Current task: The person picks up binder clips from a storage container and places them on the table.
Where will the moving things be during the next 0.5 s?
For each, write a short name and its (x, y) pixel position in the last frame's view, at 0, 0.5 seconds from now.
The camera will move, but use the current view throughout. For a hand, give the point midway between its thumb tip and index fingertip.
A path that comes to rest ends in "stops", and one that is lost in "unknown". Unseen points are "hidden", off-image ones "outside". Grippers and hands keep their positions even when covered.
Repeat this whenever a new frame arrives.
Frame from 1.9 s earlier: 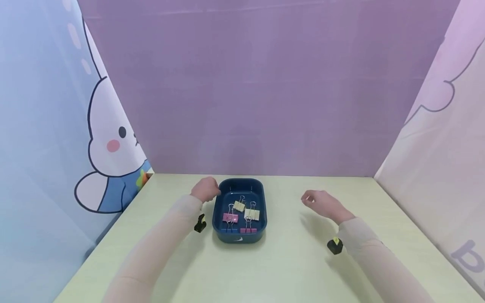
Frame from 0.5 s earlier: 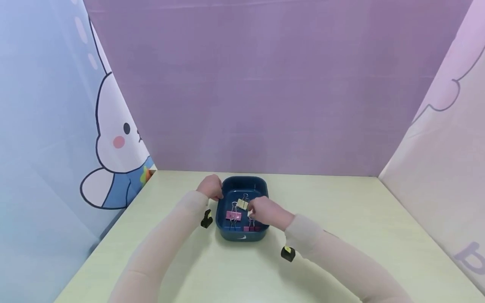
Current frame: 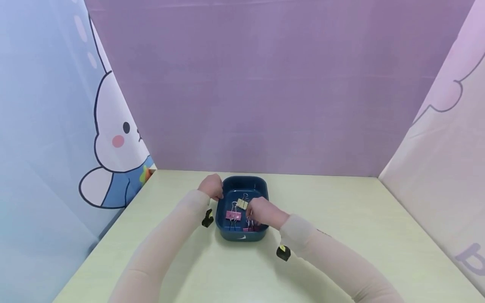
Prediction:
pink binder clip: (249, 229) (260, 196)
right hand: (247, 219) (261, 183)

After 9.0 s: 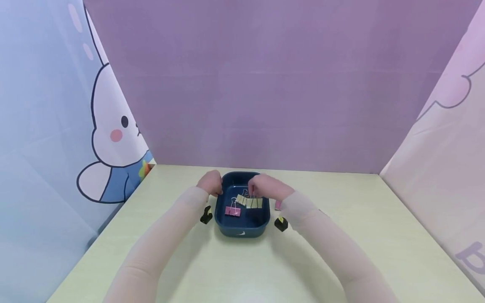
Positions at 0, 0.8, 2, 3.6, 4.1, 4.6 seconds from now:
large yellow binder clip: (254, 203) (320, 192) (314, 210) stops
right hand: (251, 195) (318, 183) (312, 201) (233, 189) (229, 199) (231, 202)

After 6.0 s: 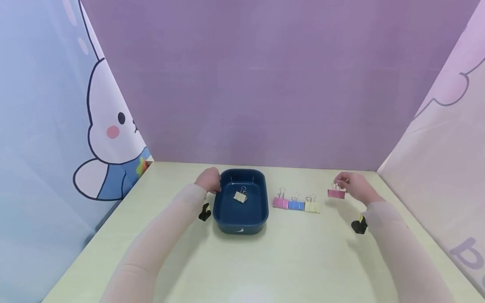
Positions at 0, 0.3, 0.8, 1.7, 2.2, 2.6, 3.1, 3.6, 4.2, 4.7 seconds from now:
pink binder clip: (336, 194) (332, 202) (329, 205) (329, 207) stops
small yellow binder clip: (240, 197) (240, 197) (240, 197) (240, 197) (240, 197) (240, 197) (240, 197) (239, 199) (253, 180) hidden
right hand: (334, 182) (331, 191) (328, 194) (327, 198) (323, 186) (285, 159) (235, 171) (241, 194) (257, 172) unknown

